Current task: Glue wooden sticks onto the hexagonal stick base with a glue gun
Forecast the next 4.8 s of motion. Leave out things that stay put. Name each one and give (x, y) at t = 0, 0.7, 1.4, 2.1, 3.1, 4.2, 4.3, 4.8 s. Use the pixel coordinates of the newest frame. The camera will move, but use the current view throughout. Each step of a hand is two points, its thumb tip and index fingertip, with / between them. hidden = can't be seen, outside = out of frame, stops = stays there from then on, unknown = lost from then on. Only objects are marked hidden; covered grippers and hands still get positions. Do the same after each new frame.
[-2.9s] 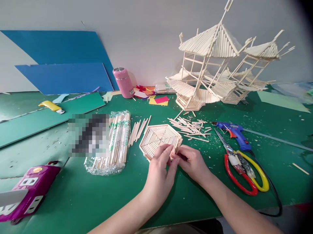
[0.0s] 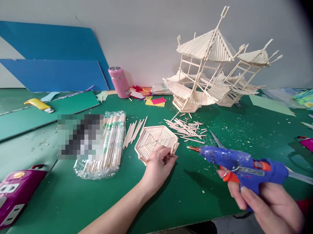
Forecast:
blue hot glue gun: hidden (220, 175) (218, 173) (213, 173) (217, 170) (218, 171) (218, 171) (214, 170)

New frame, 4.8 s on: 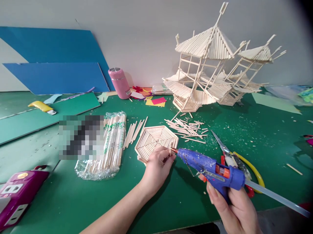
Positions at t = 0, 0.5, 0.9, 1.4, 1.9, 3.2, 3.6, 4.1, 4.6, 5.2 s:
blue hot glue gun: (215, 171) (219, 171) (219, 172) (213, 172) (214, 170) (218, 167) (213, 170) (214, 170) (227, 147) (224, 146)
left hand: (173, 155)/(173, 166) (174, 155)/(176, 164) (174, 155)/(175, 164) (173, 155)/(174, 165) (173, 155)/(175, 164) (173, 155)/(174, 164) (173, 155)/(174, 164) (174, 155)/(176, 162) stops
right hand: (211, 193)/(209, 178) (212, 191)/(209, 176) (212, 193)/(210, 177) (209, 195)/(209, 179) (210, 192)/(208, 175) (210, 188)/(208, 172) (210, 193)/(207, 176) (212, 190)/(208, 176) (227, 161)/(223, 156) (215, 147)/(214, 142)

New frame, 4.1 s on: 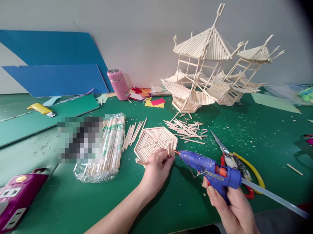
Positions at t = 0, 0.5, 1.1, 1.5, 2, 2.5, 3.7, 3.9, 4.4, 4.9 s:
blue hot glue gun: (214, 172) (226, 148) (223, 147) stops
left hand: (173, 156)/(175, 163) (173, 156)/(175, 162) (173, 156)/(174, 163) (171, 159)/(170, 168) (171, 158)/(171, 169) (172, 159)/(173, 167) (173, 157)/(175, 166) (172, 157)/(174, 166) (175, 153)/(179, 151) (174, 148)/(177, 157)
right hand: (211, 192)/(207, 178) (226, 162)/(222, 157) (214, 149)/(213, 143) (179, 146)/(173, 140) (177, 150)/(170, 146) (176, 148)/(170, 140) (172, 145)/(164, 144) stops

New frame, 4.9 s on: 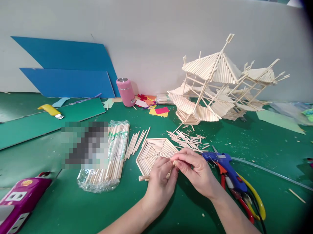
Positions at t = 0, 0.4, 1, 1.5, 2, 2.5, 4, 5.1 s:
pair of short wooden sticks: (174, 163) (175, 164) (174, 167) (173, 168) (172, 167) (173, 168) stops
left hand: (177, 166)/(179, 175) (177, 168)/(181, 172) (156, 214)/(163, 201) (146, 179)/(155, 177) (149, 172)/(157, 176) (146, 210)/(151, 191) (172, 175)/(177, 176) (170, 189)/(170, 173)
right hand: (176, 163)/(170, 161) (177, 164)/(170, 163) (177, 164)/(171, 162) (178, 166)/(171, 163) (177, 166)/(169, 163) (177, 166)/(170, 164) (175, 169)/(168, 167) (188, 171)/(184, 167)

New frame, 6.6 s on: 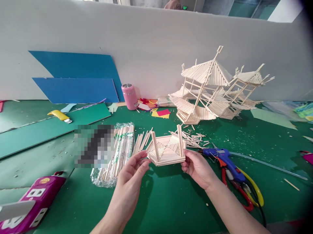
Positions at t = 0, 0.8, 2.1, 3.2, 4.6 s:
hexagonal wooden stick base: (166, 150) (166, 161) (166, 183) stops
pair of short wooden sticks: (180, 139) (182, 134) (178, 156) (178, 154) (177, 149)
left hand: (149, 160)/(147, 153) (152, 162)/(155, 157) (154, 171)/(154, 158) (157, 153)/(160, 158) (158, 152)/(160, 157)
right hand: (182, 150)/(181, 153) (187, 142)/(184, 146) (177, 164)/(171, 157) (176, 157)/(173, 159) (175, 154)/(172, 157)

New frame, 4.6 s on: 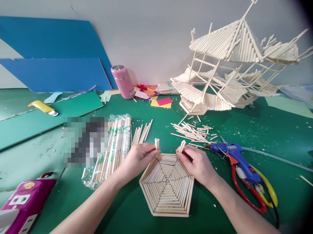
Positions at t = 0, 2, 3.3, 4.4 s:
hexagonal wooden stick base: (167, 183) (167, 183) (197, 192) (168, 125)
pair of short wooden sticks: (182, 148) (184, 151) (185, 135) (145, 98)
left hand: (159, 151)/(161, 156) (159, 154)/(162, 152) (172, 174)/(171, 158) (175, 138)/(168, 132)
right hand: (180, 153)/(176, 156) (193, 227)/(182, 204) (199, 153)/(189, 151) (197, 144)/(195, 127)

